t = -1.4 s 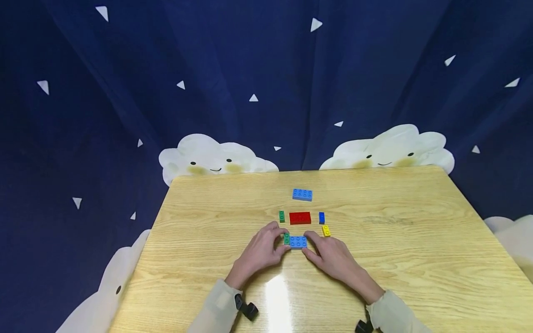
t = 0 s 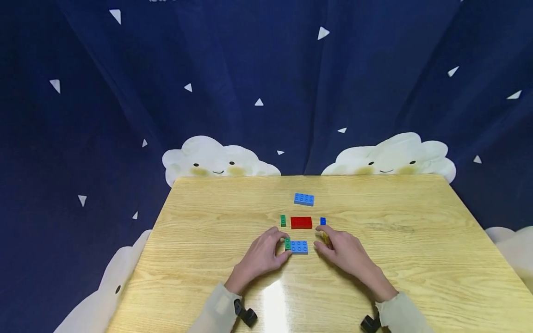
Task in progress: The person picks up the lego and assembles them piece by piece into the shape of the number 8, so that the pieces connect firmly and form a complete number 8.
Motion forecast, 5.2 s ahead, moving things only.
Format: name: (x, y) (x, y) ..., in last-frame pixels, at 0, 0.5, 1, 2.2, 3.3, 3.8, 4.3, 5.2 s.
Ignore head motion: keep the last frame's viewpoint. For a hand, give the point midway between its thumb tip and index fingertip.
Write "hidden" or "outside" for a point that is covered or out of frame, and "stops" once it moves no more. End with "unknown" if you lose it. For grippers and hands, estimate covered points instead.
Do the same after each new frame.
small yellow lego brick: (326, 238) (327, 236) (328, 237) (315, 241) (311, 244) (311, 244) (311, 245) (307, 241)
right hand: (317, 237) (328, 237) (329, 237) (315, 243) (311, 244) (311, 244) (311, 245) (307, 241)

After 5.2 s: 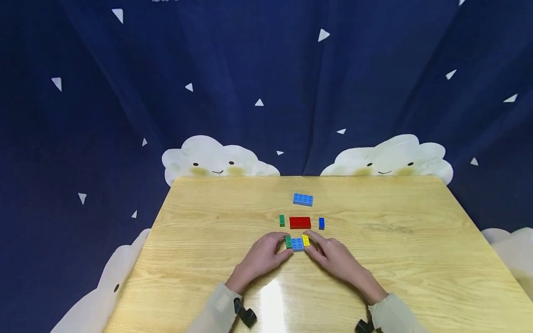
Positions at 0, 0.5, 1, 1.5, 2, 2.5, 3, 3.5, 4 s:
left hand: (294, 243) (295, 237) (295, 223) (295, 223) (295, 222) (296, 221) (294, 225) (296, 229) (295, 230)

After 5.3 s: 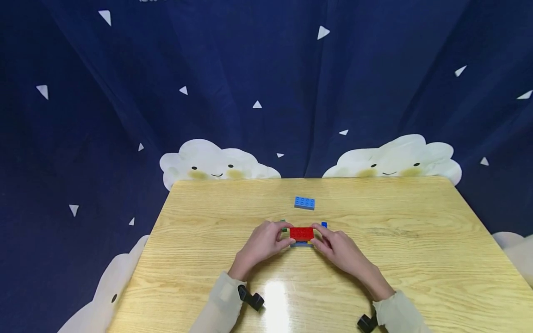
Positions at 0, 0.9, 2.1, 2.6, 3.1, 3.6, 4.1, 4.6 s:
left hand: (296, 235) (284, 221) (284, 220) (289, 221) (297, 230) stops

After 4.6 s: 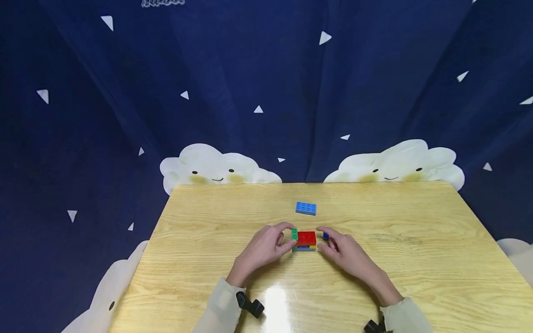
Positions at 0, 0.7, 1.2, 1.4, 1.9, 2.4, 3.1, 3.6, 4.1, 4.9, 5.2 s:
small dark blue lego brick: (326, 235) (325, 231) (326, 234) (326, 235) (323, 231) (315, 234) stops
left hand: (298, 237) (297, 237) (298, 236) (298, 236) (298, 236) (298, 236) (298, 236) (298, 235) (298, 235) (290, 213) (297, 206)
right hand: (318, 238) (327, 231) (326, 234) (327, 234) (323, 231) (316, 234) (315, 233) (315, 234) stops

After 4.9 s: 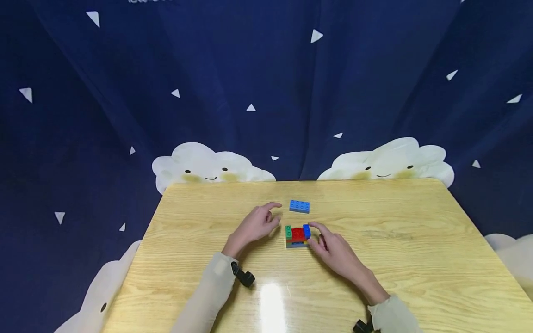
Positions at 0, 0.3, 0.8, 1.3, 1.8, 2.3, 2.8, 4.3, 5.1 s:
light blue 2x4 lego brick: (300, 206) (300, 206) (300, 206) (294, 209) (290, 207) (297, 214) (298, 225) (300, 230) (300, 230)
left hand: (284, 212) (290, 205) (297, 206) (291, 209) (286, 209) (293, 217) (294, 227) (295, 232) (292, 235)

